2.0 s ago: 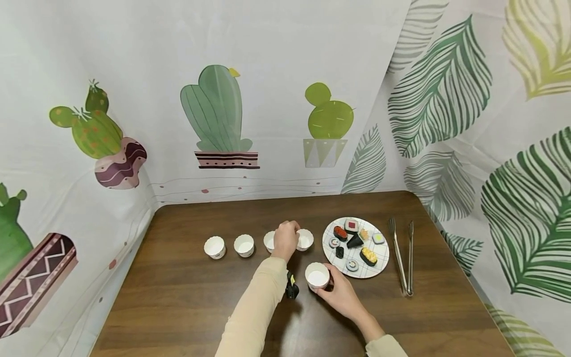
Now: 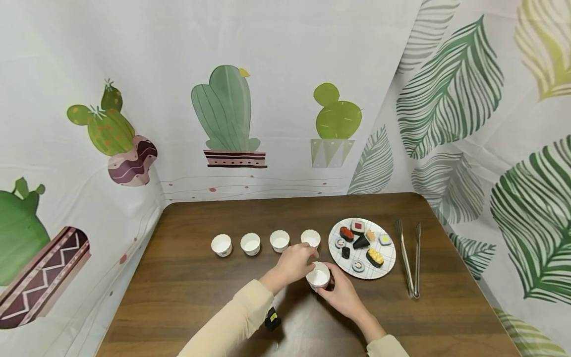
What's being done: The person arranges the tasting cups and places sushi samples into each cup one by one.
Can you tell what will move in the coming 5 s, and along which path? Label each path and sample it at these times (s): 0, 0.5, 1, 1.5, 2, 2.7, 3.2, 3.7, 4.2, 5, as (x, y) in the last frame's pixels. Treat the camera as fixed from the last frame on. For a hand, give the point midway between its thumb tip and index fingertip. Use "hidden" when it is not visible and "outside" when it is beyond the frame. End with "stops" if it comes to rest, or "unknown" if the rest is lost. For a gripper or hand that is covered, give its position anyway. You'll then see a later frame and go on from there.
white paper cup: hidden (314, 274) (313, 272) (310, 270) (297, 264) (258, 269) (238, 273) (222, 278) (217, 278) (215, 279)
left hand: (317, 262) (313, 264) (310, 261) (311, 258) (299, 253) (259, 258) (237, 263) (221, 268) (216, 269) (218, 258)

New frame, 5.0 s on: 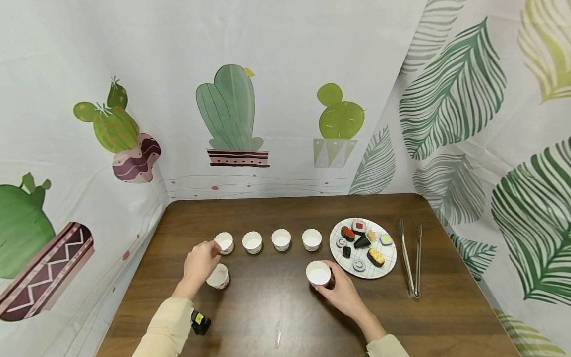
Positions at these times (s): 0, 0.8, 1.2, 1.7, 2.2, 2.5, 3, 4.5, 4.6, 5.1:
white paper cup: hidden hidden hidden hidden hidden (302, 275) (302, 275) (292, 265) (290, 264) (275, 267)
stack of white paper cups: (319, 274) (315, 274) (311, 274) (308, 275) (305, 275) (306, 279) stops
left hand: (220, 256) (255, 250) (275, 251) (295, 256) (304, 261) (304, 263) (301, 263) (293, 254) (290, 253) (274, 256)
right hand: (321, 276) (318, 276) (314, 277) (309, 278) (307, 276) (305, 276) (305, 276) (308, 280) (308, 280) (312, 282)

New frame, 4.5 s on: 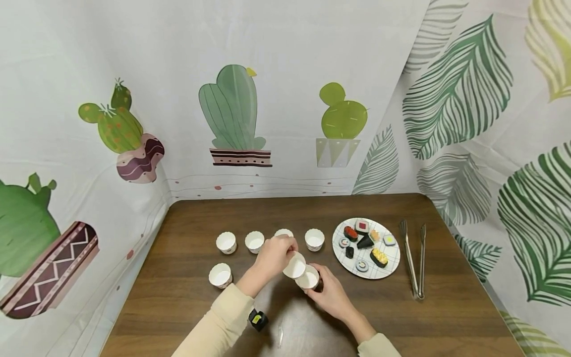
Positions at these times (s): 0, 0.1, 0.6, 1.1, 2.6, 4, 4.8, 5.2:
white paper cup: (294, 265) (292, 264) (277, 267) (265, 268) (256, 274) stops
left hand: (295, 254) (293, 253) (276, 256) (264, 257) (261, 259) (307, 263) stops

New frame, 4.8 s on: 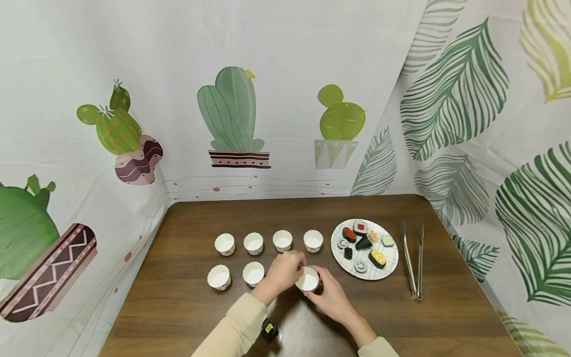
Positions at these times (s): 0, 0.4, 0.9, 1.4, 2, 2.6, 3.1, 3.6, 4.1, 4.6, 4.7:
white paper cup: (307, 279) (307, 278) (303, 275) (294, 267) (286, 269) stops
stack of white paper cups: (310, 282) (310, 281) (309, 281) (310, 282) (312, 280) (313, 279) (315, 277) stops
left hand: (303, 269) (303, 268) (304, 264) (294, 256) (286, 258) (287, 262) (288, 263) (287, 262) (287, 263) (284, 260) (283, 260)
right hand: (309, 282) (309, 282) (309, 281) (312, 284) (314, 282) (316, 280) (318, 278) (320, 276) stops

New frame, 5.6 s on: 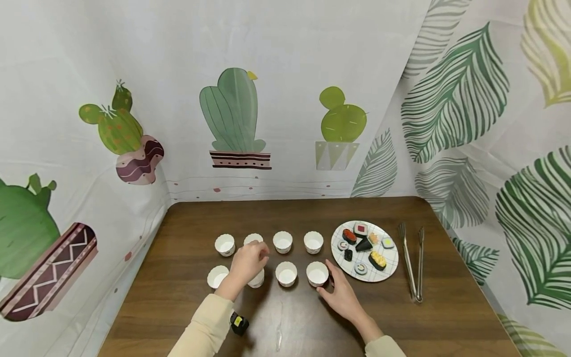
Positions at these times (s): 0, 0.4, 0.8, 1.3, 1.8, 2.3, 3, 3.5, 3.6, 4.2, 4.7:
left hand: (268, 257) (255, 251) (243, 250) (235, 246) (232, 241) stops
right hand: (324, 276) (326, 274) (329, 272) (342, 272) (357, 271) (375, 269) (403, 268) (418, 269) stops

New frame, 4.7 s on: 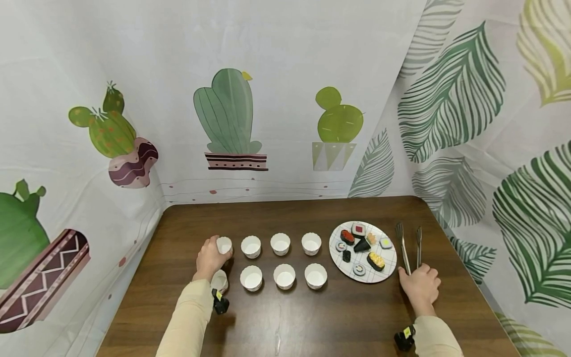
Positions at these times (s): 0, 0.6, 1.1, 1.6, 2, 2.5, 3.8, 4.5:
metal tongs: (412, 261) (416, 258) (420, 257) (422, 257) (425, 258) (421, 259) (410, 257) (409, 257)
right hand: (418, 270) (426, 272) (433, 269) (436, 270) (441, 270) (440, 273) (430, 271) (429, 270)

